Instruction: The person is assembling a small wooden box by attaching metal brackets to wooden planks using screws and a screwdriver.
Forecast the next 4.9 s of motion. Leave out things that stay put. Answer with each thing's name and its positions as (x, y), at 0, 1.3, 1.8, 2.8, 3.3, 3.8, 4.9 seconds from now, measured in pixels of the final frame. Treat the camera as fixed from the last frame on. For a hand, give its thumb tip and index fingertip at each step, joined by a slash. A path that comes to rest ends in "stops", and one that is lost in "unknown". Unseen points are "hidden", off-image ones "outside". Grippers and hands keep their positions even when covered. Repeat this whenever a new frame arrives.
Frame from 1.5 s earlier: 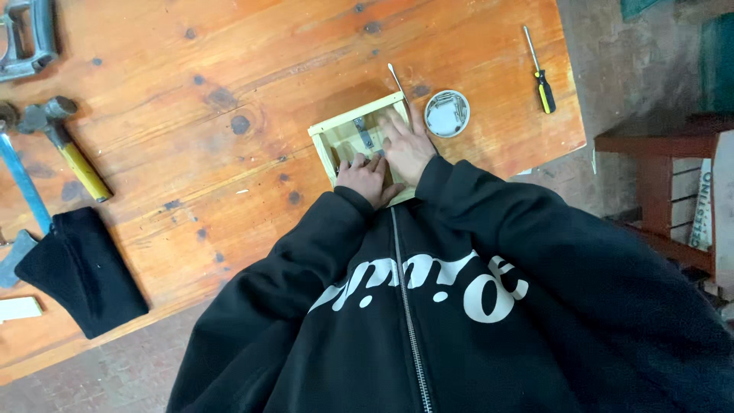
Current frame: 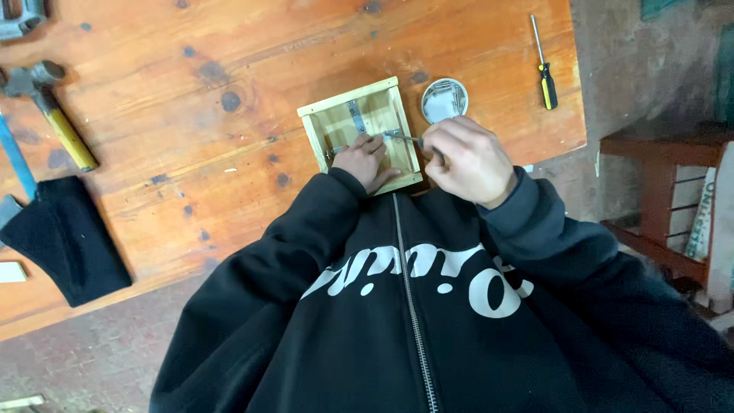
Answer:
green and black screwdriver: (420, 141) (409, 142) (400, 132) (408, 128) stops
right hand: (441, 152)/(427, 149) (424, 153)/(417, 155) (411, 128)/(416, 117) (404, 129)/(418, 121) (409, 135)/(417, 123) (418, 144)/(421, 122) (415, 142)/(408, 125)

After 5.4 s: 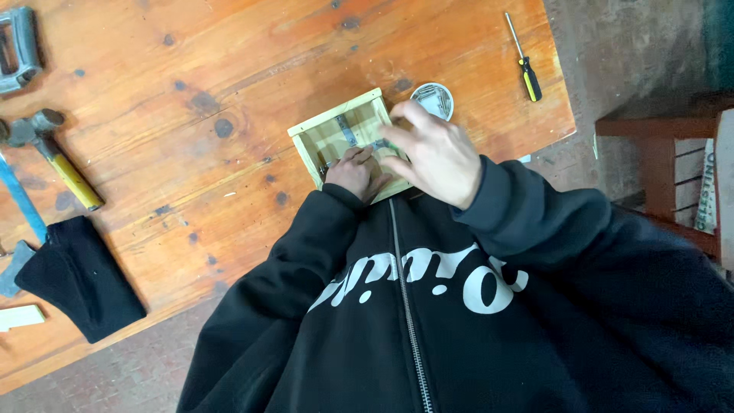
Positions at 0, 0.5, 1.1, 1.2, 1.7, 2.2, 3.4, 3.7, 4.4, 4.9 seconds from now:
green and black screwdriver: (389, 142) (395, 145) (384, 145) (382, 149) (377, 155) (369, 158) (367, 150) (371, 147) (376, 148) (402, 159)
right hand: (387, 159)/(383, 136) (382, 147)/(392, 133) (399, 160)/(393, 156) (402, 160)/(394, 160) (404, 152)/(390, 140) (402, 159)/(396, 158) (386, 151)/(388, 147) (371, 151)/(394, 137) (397, 164)/(389, 147) (404, 149)/(412, 145)

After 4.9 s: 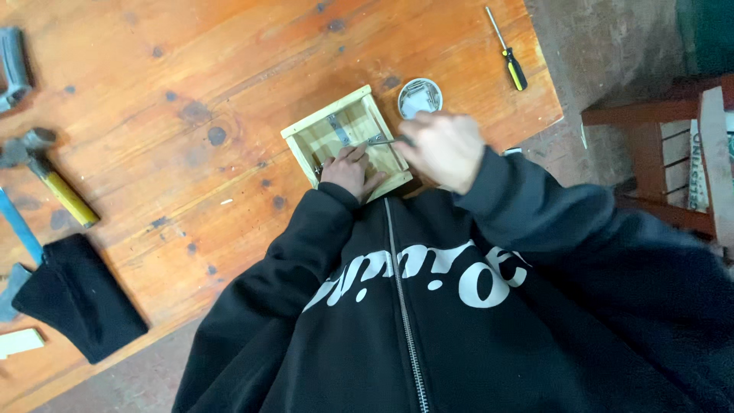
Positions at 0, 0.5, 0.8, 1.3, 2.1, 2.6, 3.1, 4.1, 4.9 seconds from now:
green and black screwdriver: (398, 140) (430, 118) (415, 132) (418, 128) (417, 108) (417, 108) (417, 108) hidden hidden
small metal screw: hidden hidden hidden hidden hidden (433, 103) (391, 128) hidden hidden
left hand: (385, 174)/(367, 159) (385, 172)/(365, 154) (387, 169)/(364, 147) (386, 158)/(363, 145) (368, 157)/(363, 151) (378, 150)/(371, 143) (388, 135)/(390, 129) (371, 163)/(343, 146) (368, 162)/(342, 148)
right hand: (398, 141)/(405, 136) (432, 143)/(438, 138) (413, 153)/(420, 145) (415, 155)/(418, 138) (438, 93)/(436, 91) (434, 108)/(432, 104) (393, 126)/(394, 121) (351, 138)/(353, 141) (354, 144)/(353, 144)

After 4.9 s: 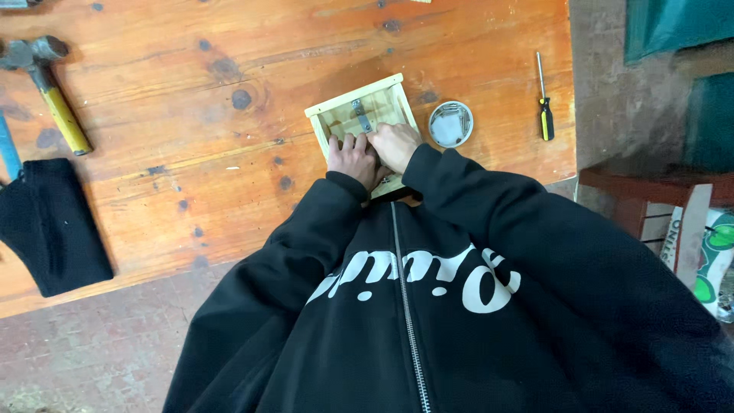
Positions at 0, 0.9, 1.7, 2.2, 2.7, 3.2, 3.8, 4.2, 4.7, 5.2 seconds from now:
green and black screwdriver: hidden (425, 151) (438, 119) (405, 120) (402, 119) (384, 125) (383, 113) (391, 114) (392, 116) (399, 117)
right hand: (379, 145)/(377, 145) (431, 176)/(436, 160) (448, 122)/(465, 92) (408, 121)/(411, 93) (409, 120)/(406, 93) (382, 129)/(378, 98) (372, 114)/(379, 87) (385, 112)/(390, 87) (401, 114)/(391, 80) (392, 113)/(400, 97)

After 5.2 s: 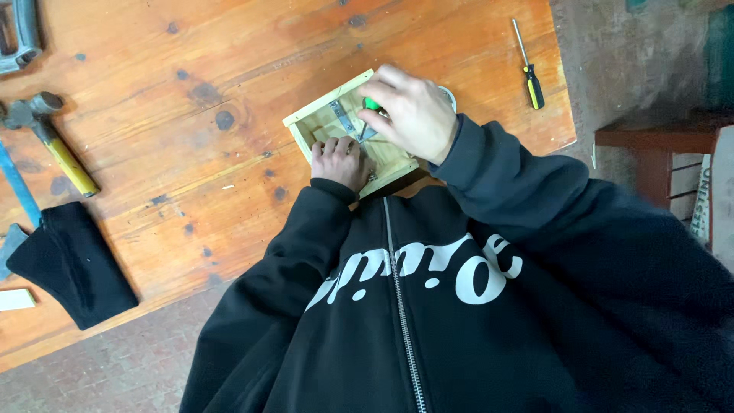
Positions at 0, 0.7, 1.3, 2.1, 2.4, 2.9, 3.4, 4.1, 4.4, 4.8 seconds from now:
green and black screwdriver: (368, 115) (375, 114) (369, 125) (370, 139) (361, 147) (368, 140) (370, 134) (412, 119) (431, 87) (443, 114)
left hand: (368, 155)/(353, 150) (349, 141)/(348, 146) (336, 142)/(335, 140) (341, 138)/(343, 139) (353, 141)/(354, 135) (322, 138)/(324, 135) (333, 139)/(330, 140) (313, 149)/(284, 133) (334, 155)/(314, 156) (317, 157)/(303, 165)
right hand: (358, 112)/(363, 95) (364, 113)/(373, 99) (351, 125)/(377, 116) (370, 141)/(373, 133) (373, 151)/(360, 141) (379, 144)/(378, 133) (384, 135)/(389, 129) (402, 114)/(414, 108) (462, 109)/(461, 113) (449, 136)/(448, 140)

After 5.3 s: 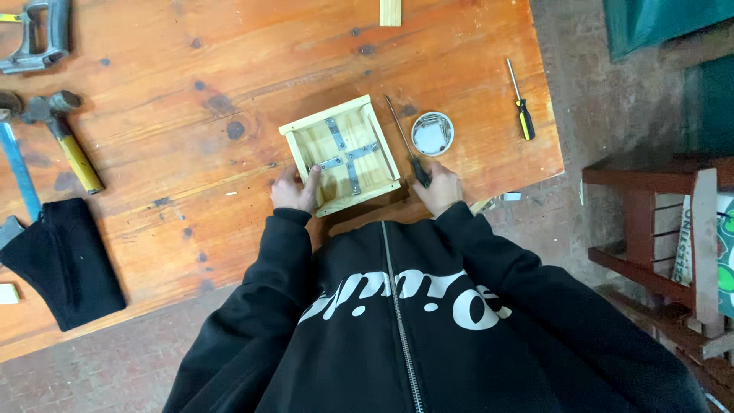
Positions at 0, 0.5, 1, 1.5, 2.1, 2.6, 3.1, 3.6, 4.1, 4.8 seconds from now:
small wooden box with metal brackets: (341, 155) (337, 157) (338, 157) (339, 153) (339, 139) (334, 129) (335, 127) (338, 137) (344, 149) (335, 132)
green and black screwdriver: (409, 151) (397, 122) stops
left hand: (318, 169)/(305, 172) (317, 171)/(295, 158) (324, 171)/(299, 163) (281, 145)/(279, 169) (285, 149)/(293, 149) (271, 144)/(271, 112) (299, 137)/(272, 112) (298, 146)/(284, 131) (306, 158)/(302, 154) (287, 143)/(289, 143)
right hand: (415, 182)/(428, 175) (382, 173)/(392, 163) (374, 171)/(389, 159) (374, 114)/(388, 133) (379, 118)/(388, 107) (388, 126)/(390, 91) (387, 115)/(388, 91) (381, 116)/(380, 104) (383, 126)/(383, 127) (371, 116)/(373, 128)

